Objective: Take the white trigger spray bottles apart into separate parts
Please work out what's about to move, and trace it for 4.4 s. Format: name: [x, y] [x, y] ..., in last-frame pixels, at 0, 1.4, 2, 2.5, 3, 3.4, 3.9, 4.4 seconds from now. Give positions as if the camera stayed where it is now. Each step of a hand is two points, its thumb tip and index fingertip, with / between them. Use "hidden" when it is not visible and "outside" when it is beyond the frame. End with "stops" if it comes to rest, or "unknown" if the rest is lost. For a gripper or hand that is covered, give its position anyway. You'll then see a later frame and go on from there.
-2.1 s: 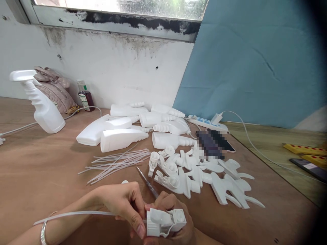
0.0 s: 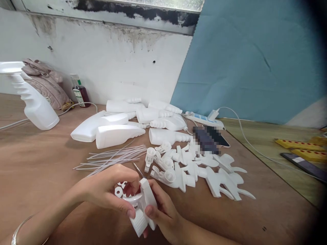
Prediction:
white trigger spray head: [144, 206] [128, 153] [126, 155] [126, 155] [129, 159] [131, 165] [131, 167] [132, 167]
clear-handled screwdriver: [138, 171] [138, 171] [147, 179] [141, 187] [147, 194] [148, 197] [148, 187] [151, 186]
left hand: [136, 215]/[129, 199] [126, 149]/[121, 146] [127, 148]/[121, 146] [127, 146]/[121, 145] [132, 153]/[129, 148] [133, 159]/[130, 154] [133, 160]/[133, 154] [135, 159]/[134, 154]
right hand: [147, 209]/[138, 193] [147, 190]/[142, 188] [153, 187]/[146, 186] [146, 193]/[139, 190] [151, 213]/[146, 211] [151, 207]/[146, 206] [154, 202]/[148, 201] [152, 194]/[151, 197]

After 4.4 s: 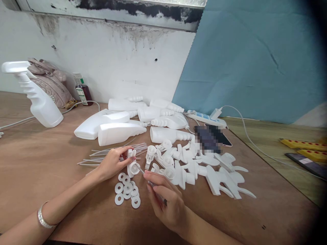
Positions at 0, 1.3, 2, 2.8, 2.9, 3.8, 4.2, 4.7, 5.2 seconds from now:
white trigger spray head: [133, 164] [133, 164] [132, 163] [133, 164] [133, 165] [132, 163] [133, 163] [133, 163] [131, 155]
clear-handled screwdriver: [149, 181] [158, 170] [158, 171] [157, 172] [156, 171] [159, 176] [159, 176] [157, 180] [147, 180]
left hand: [135, 156]/[135, 151] [135, 156]/[135, 151] [134, 155]/[135, 148] [135, 159]/[138, 148] [135, 159]/[138, 149] [133, 158]/[134, 148] [134, 161]/[137, 148] [133, 162]/[138, 153] [130, 154]/[130, 143]
right hand: [152, 189]/[150, 192] [160, 173]/[166, 172] [161, 175]/[167, 176] [159, 176]/[164, 176] [159, 172]/[165, 172] [163, 176]/[169, 175] [163, 177]/[168, 176] [162, 182]/[167, 182] [151, 185]/[148, 186]

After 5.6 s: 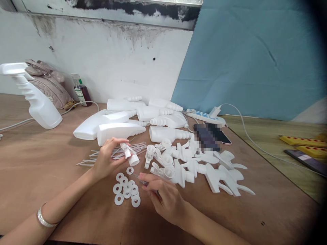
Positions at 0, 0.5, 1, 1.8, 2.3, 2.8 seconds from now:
white trigger spray head: [130, 154] [130, 154] [130, 159] [211, 190] [213, 180] [209, 184]
clear-handled screwdriver: [144, 182] [142, 186] [138, 179] stops
white ring gasket: [130, 170] [125, 177] stops
left hand: [129, 154]/[128, 143] [130, 153]/[128, 142] [128, 148]/[132, 145] [213, 183]/[201, 181] [219, 183]/[208, 180] [207, 190]/[210, 182]
right hand: [149, 188]/[145, 193] [148, 190]/[142, 197] [144, 193]/[139, 192] [142, 203]/[133, 188] [136, 208]/[125, 198] [129, 211]/[122, 201]

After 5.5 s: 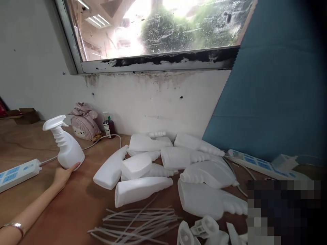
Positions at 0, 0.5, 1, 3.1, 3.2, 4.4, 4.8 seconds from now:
white plastic bottle: hidden [57, 153] [83, 227] [49, 233] [38, 228] outside outside
white trigger spray head: hidden [31, 121] [72, 145] hidden hidden outside outside

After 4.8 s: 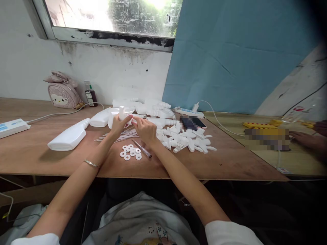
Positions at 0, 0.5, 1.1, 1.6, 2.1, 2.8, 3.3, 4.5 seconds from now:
clear-handled screwdriver: [143, 150] [143, 150] [143, 150] [143, 150] [143, 150] [147, 152] [131, 129] [131, 128]
white trigger spray head: [120, 115] [120, 118] [118, 116] [101, 112] [100, 113] [109, 116] [114, 119] [121, 123]
thin translucent dip tube: [141, 119] [142, 124] [137, 125] [138, 127] hidden hidden hidden hidden
left hand: [132, 115]/[129, 118] [134, 121]/[130, 124] [128, 121]/[126, 121] [103, 107]/[105, 112] [101, 109]/[103, 111] [110, 112]/[110, 116] [117, 114]/[117, 117] [127, 120]/[124, 122]
right hand: [133, 122]/[133, 118] [132, 126]/[133, 128] [127, 127]/[126, 127] [121, 137]/[113, 136] [127, 134]/[124, 131] [135, 141]/[136, 141] [128, 127]/[129, 126] [131, 127]/[133, 129]

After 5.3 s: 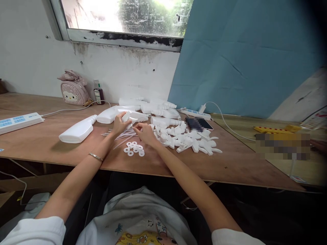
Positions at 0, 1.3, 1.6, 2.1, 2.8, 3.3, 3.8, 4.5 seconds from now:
clear-handled screwdriver: [135, 128] [134, 128] [134, 128] [135, 128] [130, 136] [131, 136] [130, 137] [129, 138]
white trigger spray head: [127, 119] [127, 122] [128, 124] [128, 122] [124, 117] [126, 118] [135, 125] [138, 126]
white ring gasket: hidden [128, 124] [129, 125] [129, 124] [129, 144] stops
left hand: [132, 122]/[129, 120] [130, 115]/[130, 121] [133, 118]/[132, 123] [130, 118]/[128, 120] [126, 112]/[125, 115] [126, 111]/[129, 116] [137, 118]/[133, 125] [141, 125]/[136, 120]
right hand: [134, 128]/[134, 131] [133, 126]/[133, 130] [132, 127]/[133, 131] [133, 127]/[134, 131] [133, 138]/[134, 138] [132, 135]/[135, 135] [131, 138]/[134, 138] [131, 138]/[133, 139]

